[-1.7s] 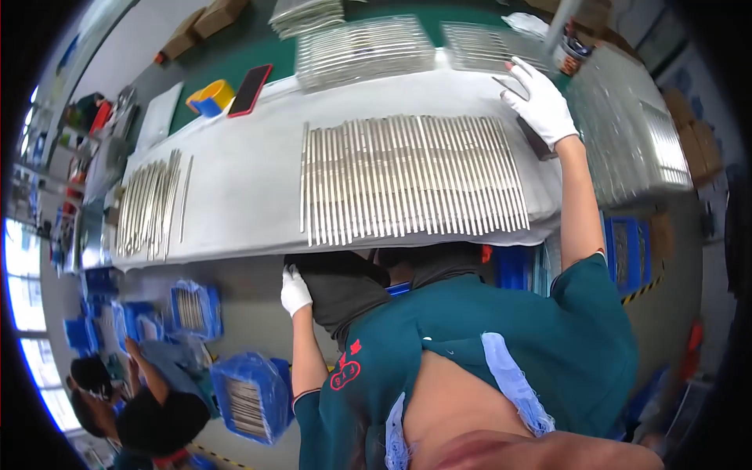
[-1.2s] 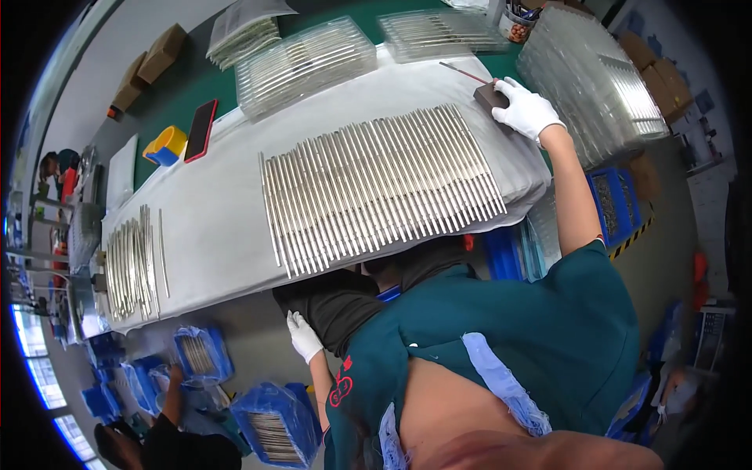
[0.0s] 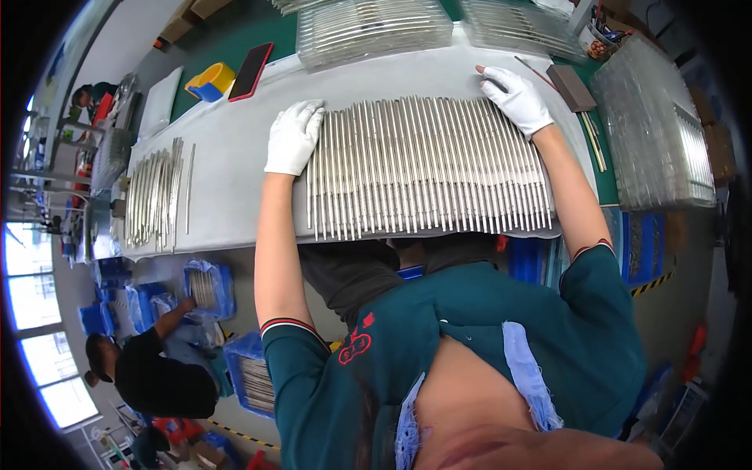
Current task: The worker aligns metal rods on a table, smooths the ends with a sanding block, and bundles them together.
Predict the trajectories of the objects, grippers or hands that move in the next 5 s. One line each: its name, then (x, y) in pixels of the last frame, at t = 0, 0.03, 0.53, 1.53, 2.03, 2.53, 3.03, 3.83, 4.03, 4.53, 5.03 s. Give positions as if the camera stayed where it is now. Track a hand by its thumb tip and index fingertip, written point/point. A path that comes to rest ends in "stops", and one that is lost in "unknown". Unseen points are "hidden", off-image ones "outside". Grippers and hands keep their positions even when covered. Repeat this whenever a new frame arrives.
left hand: (321, 114)/(318, 100) (321, 114)/(319, 101) (233, 149)/(226, 139) (257, 162)/(250, 153) (258, 161)/(250, 153) (253, 162)/(246, 155) (243, 165)/(238, 162) (234, 187)/(237, 176) (294, 193)/(279, 177) (389, 246)/(366, 181) (372, 195)/(337, 148)
right hand: (484, 83)/(481, 69) (483, 85)/(479, 71) (501, 68)/(502, 50) (558, 69)/(558, 58) (562, 73)/(565, 58) (556, 74)/(561, 57) (550, 75)/(559, 57) (563, 82)/(569, 64) (568, 63)/(570, 45) (540, 56)/(543, 39) (530, 58)/(534, 41)

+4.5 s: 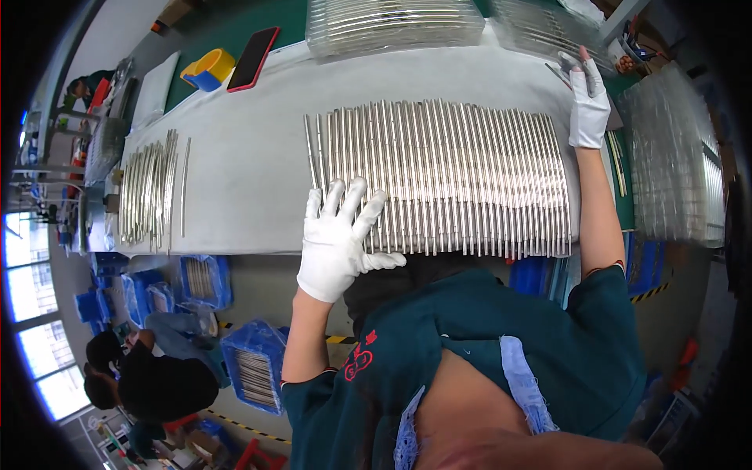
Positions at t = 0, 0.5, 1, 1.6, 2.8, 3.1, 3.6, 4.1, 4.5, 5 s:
row of shiny metal rods: (441, 177) (444, 177) (437, 178) (440, 177) (433, 178) (433, 176) (410, 178) (406, 175) (421, 179) (410, 171)
left hand: (401, 261)/(379, 190) (385, 205)/(347, 150) (386, 206)/(364, 158) (409, 199)/(394, 160) (473, 227)/(470, 166) (559, 252)/(574, 208) (488, 256)/(495, 198) (521, 267)/(527, 204) (432, 209)/(409, 152) (261, 176)/(306, 118)
right hand: (574, 67)/(578, 48) (563, 67)/(568, 48) (555, 68)/(556, 50) (553, 65)/(553, 49) (582, 65)/(573, 52) (586, 67)/(572, 53) (583, 69)/(567, 56) (575, 65)/(557, 54) (570, 67)/(551, 59) (600, 73)/(565, 53)

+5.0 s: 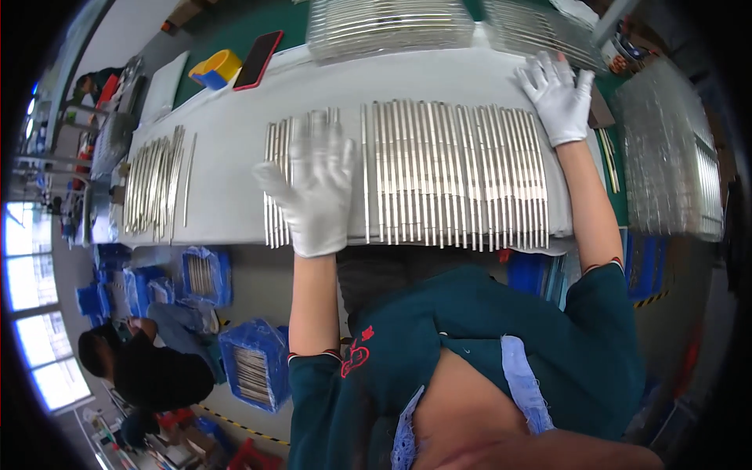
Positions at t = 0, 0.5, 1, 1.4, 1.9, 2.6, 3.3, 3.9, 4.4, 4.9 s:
row of shiny metal rods: (407, 174) (407, 174) (407, 174) (399, 167) (422, 171) stops
dark brown sanding block: (599, 108) (599, 108) (599, 108) (599, 108) (599, 108) (599, 108) (599, 108) (599, 108) (583, 92) (488, 100)
left hand: (258, 167)/(302, 115) (179, 231)/(184, 194) (181, 242)/(185, 212) (276, 162)/(259, 142) (390, 177)/(375, 140) (345, 114)/(337, 98) (381, 112)/(373, 94) (413, 108)/(409, 96) (429, 127)/(421, 103) (436, 238)/(448, 197)
right hand: (590, 71)/(555, 54) (586, 67)/(551, 52) (584, 67)/(552, 53) (583, 61)/(544, 50) (541, 69)/(527, 51) (582, 65)/(550, 53) (577, 65)/(548, 54) (557, 60)/(567, 49) (576, 98)/(596, 79) (490, 123)/(490, 76)

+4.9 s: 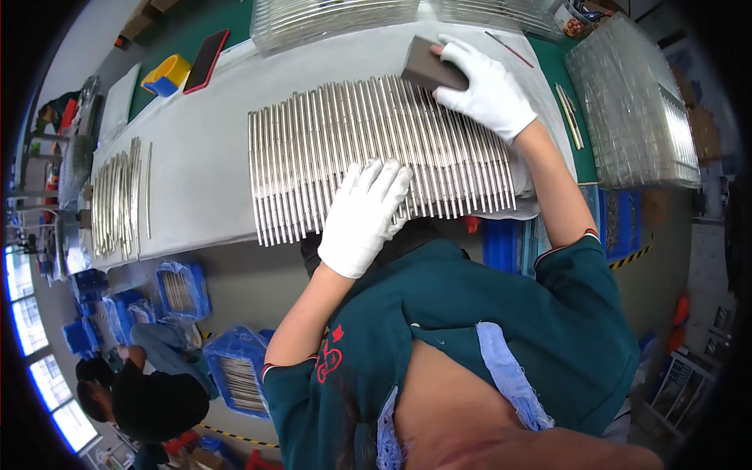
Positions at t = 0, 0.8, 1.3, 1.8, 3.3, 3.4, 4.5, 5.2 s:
dark brown sanding block: (435, 67) (391, 121) (402, 117) (533, 74) stops
left hand: (398, 213)/(404, 169) (422, 232)/(414, 202) (426, 232)/(414, 202) (427, 236)/(417, 194) (284, 180)/(259, 153) (309, 194)/(274, 157) (337, 241)/(304, 179) (370, 222)/(345, 157)
right hand: (441, 91)/(437, 46) (425, 147)/(392, 131) (439, 139)/(406, 128) (536, 94)/(545, 60) (441, 62)/(437, 24) (452, 60)/(453, 23) (467, 52)/(471, 24) (455, 61)/(455, 31)

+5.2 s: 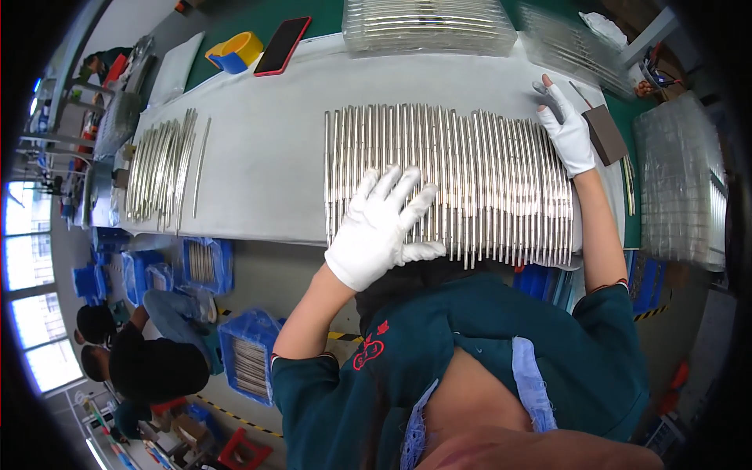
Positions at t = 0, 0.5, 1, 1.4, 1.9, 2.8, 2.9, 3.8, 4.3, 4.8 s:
left hand: (436, 251)/(426, 183) (301, 64)/(280, 50) (302, 41)/(275, 42) (302, 54)/(262, 52) (293, 64)/(253, 61) stops

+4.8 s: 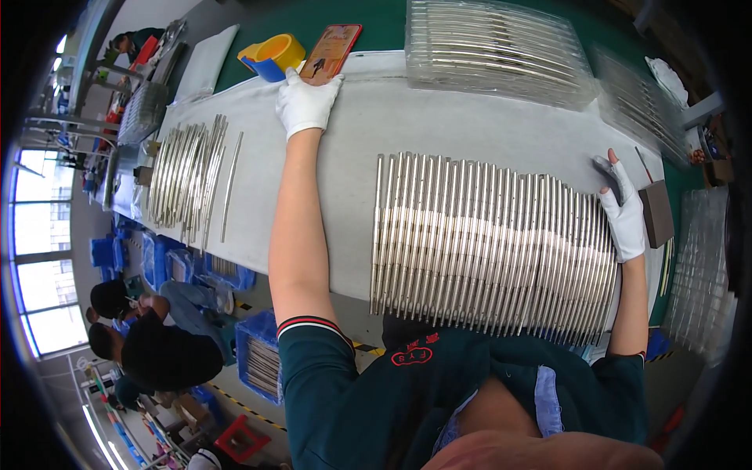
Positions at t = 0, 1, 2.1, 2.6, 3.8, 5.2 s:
row of shiny metal rods: (493, 244) (493, 244) (503, 229) (507, 231) (490, 232) (471, 229)
left hand: (338, 77)/(287, 69) (343, 75)/(291, 69) (423, 211)/(380, 183) (470, 262)/(450, 199) (512, 300)/(515, 235) (533, 349)/(564, 300)

